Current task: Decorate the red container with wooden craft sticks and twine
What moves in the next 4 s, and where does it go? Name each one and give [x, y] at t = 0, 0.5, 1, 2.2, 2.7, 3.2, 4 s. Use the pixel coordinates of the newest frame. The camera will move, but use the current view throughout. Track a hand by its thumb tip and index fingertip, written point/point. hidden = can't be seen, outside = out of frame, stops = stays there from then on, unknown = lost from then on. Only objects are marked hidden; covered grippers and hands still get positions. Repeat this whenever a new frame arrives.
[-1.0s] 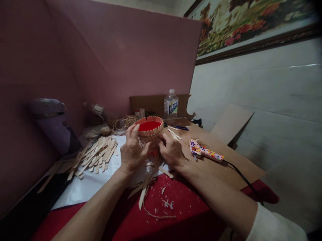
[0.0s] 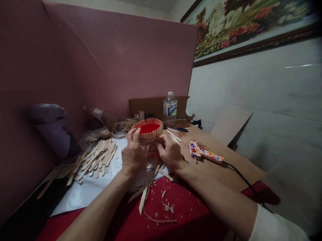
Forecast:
red container covered with craft sticks and twine: [149, 139] [149, 139] [148, 138] [146, 136] [139, 136] [137, 140] [138, 141]
scissors with gold handles: hidden hidden hidden [163, 141] [159, 142] [158, 141] [161, 148]
left hand: [147, 144]/[142, 128] [146, 144]/[141, 127] [138, 142]/[136, 127] [139, 135]/[139, 131] [132, 128]/[126, 127] [128, 128]/[126, 133] [133, 134]/[136, 130]
right hand: [157, 142]/[157, 141] [158, 143]/[156, 142] [157, 143]/[156, 143] [165, 134]/[165, 136] [162, 135]/[162, 137] [158, 139]/[159, 140] [157, 141]/[156, 142]

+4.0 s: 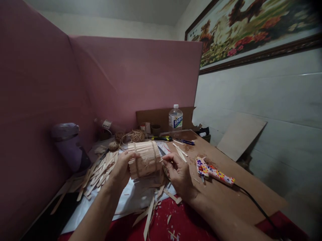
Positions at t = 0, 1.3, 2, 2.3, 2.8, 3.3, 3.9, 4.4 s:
scissors with gold handles: [168, 167] [179, 170] stops
left hand: [141, 152]/[143, 147] [141, 151]/[146, 151] [142, 158]/[148, 148] [144, 157]/[148, 150] [142, 159]/[148, 150] [142, 159]/[147, 150] [147, 157]/[150, 149] [147, 157]/[150, 147]
right hand: [164, 160]/[162, 160] [153, 153]/[150, 154] [151, 154]/[148, 156] [151, 155]/[148, 158] [155, 153]/[151, 155] [155, 155]/[153, 156] [152, 158]/[150, 160] [151, 159]/[149, 160]

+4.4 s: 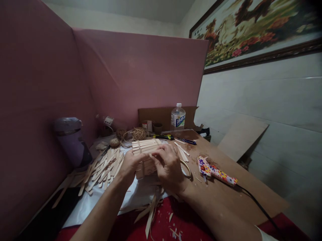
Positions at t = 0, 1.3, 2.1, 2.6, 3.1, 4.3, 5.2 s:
red container covered with craft sticks and twine: [147, 157] [147, 158] [142, 155] [142, 152] [146, 157] stops
left hand: [150, 154]/[153, 144] [148, 155]/[152, 145] [132, 146]/[135, 143] [129, 144]/[134, 139] [146, 151]/[149, 144] [145, 156]/[149, 146] [146, 156]/[150, 146]
right hand: [154, 156]/[152, 157] [158, 152]/[154, 153] [165, 152]/[160, 147] [171, 151]/[167, 144] [157, 160]/[151, 153] [153, 164]/[147, 157] [153, 163]/[148, 157]

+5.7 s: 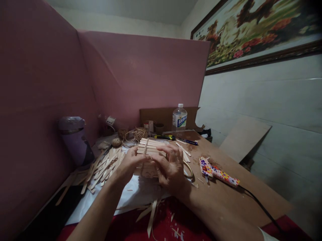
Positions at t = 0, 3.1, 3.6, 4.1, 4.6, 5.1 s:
red container covered with craft sticks and twine: [150, 157] [169, 139] [158, 147] [169, 142] [170, 144] [152, 152]
scissors with gold handles: [186, 170] [174, 173] hidden hidden hidden hidden
left hand: [151, 156]/[155, 146] [142, 143]/[151, 140] [134, 139]/[141, 134] [128, 139]/[139, 131] [136, 141]/[140, 134] [129, 139]/[139, 139]
right hand: [156, 162]/[152, 158] [174, 143]/[171, 137] unknown

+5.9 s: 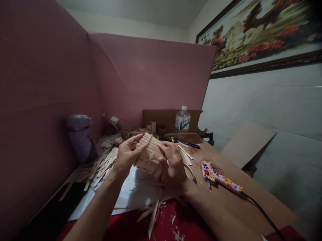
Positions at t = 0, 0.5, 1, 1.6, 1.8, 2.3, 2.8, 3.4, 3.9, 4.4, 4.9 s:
left hand: [148, 145]/[145, 136] [148, 146]/[147, 143] [147, 145]/[149, 145] [153, 146]/[153, 147] [153, 147]/[155, 147] [153, 146]/[154, 149] [154, 148]/[156, 149] [158, 154]/[156, 148] [154, 153]/[154, 147] [155, 153]/[153, 148] [157, 152]/[157, 151]
right hand: [160, 158]/[156, 144] [153, 165]/[149, 154] [151, 169]/[150, 154] [158, 157]/[156, 155] [160, 156]/[158, 155] [160, 155]/[158, 155] [160, 155]/[158, 154] [161, 157]/[157, 156] [164, 158]/[158, 155] [160, 160]/[155, 154] [161, 157]/[159, 157]

